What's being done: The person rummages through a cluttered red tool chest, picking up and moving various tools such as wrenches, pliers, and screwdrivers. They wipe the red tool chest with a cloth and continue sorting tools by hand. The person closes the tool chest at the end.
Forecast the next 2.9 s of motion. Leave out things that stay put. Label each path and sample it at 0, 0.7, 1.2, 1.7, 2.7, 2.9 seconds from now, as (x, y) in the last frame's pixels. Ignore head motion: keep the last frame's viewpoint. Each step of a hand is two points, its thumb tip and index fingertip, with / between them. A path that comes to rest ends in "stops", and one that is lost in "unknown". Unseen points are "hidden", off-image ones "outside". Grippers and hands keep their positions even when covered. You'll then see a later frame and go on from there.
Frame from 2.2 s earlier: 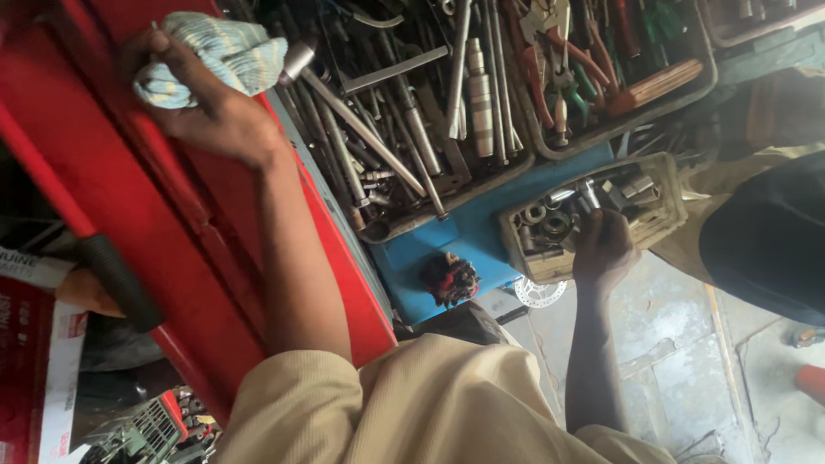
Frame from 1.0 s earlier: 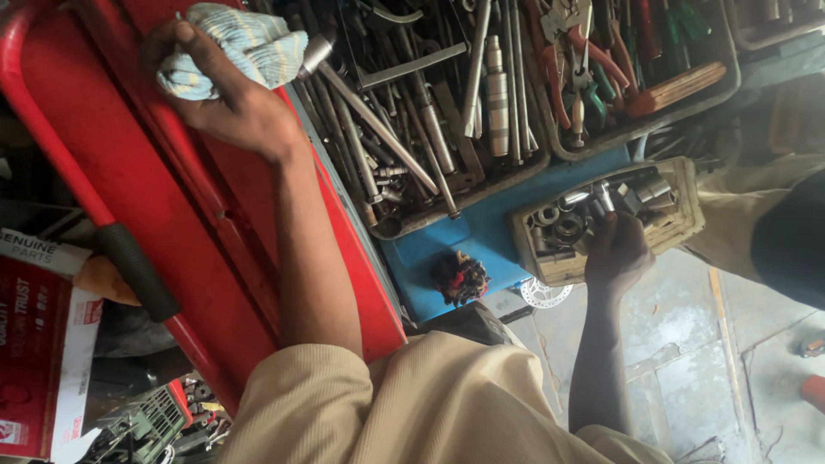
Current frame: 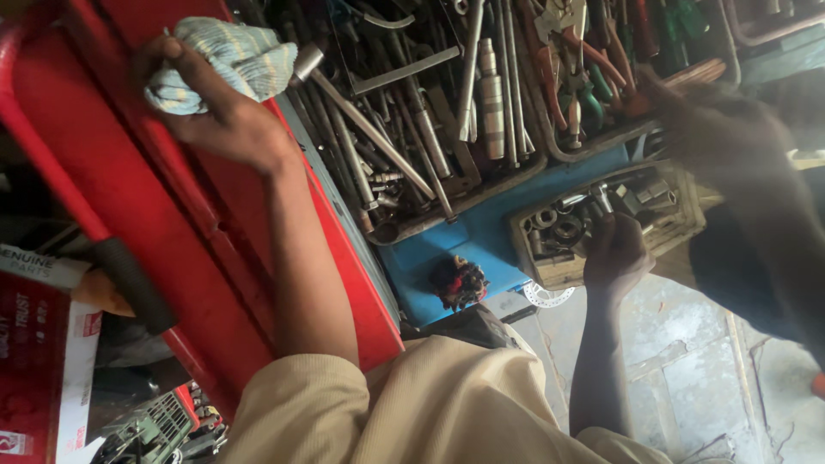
light blue striped cloth: (222, 64) (225, 71) (226, 78) (229, 81) (223, 81) (222, 84)
left hand: (175, 57)/(172, 43) (181, 61)/(166, 40) (189, 68)/(169, 50) (194, 66)/(171, 49) stops

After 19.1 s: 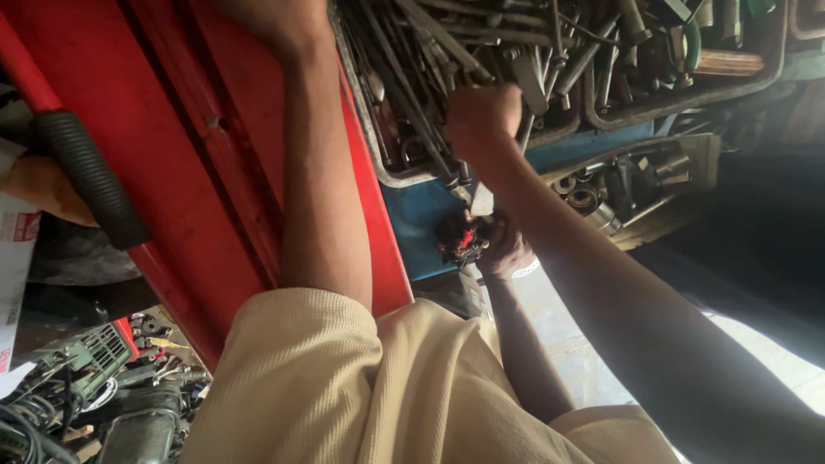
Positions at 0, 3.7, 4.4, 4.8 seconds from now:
right hand: (501, 221)/(506, 206) (501, 231)/(502, 223) (631, 88)/(608, 79) (516, 159)/(518, 144)

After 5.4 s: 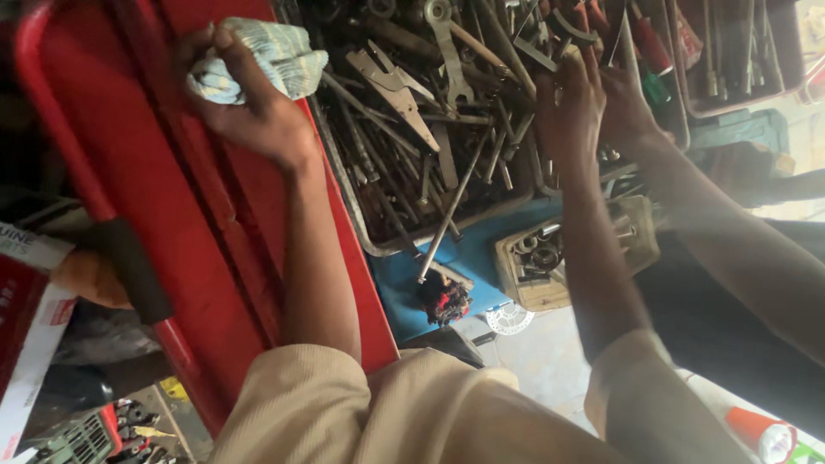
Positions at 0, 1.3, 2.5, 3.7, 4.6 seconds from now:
flat silver pliers: (397, 94) (408, 199) (487, 252) (482, 260) (482, 260)
metal band oil filter wrench: (561, 45) (437, 48) (437, 48) (437, 48) (434, 23)
left hand: (219, 46)/(209, 34) (213, 40)/(206, 32) (227, 50)/(222, 41) (230, 33)/(220, 29) (227, 43)/(218, 43)
right hand: (545, 78)/(557, 67) (416, 245)/(423, 212) (473, 235)/(482, 212) outside/(487, 12) (377, 59)/(402, 64)

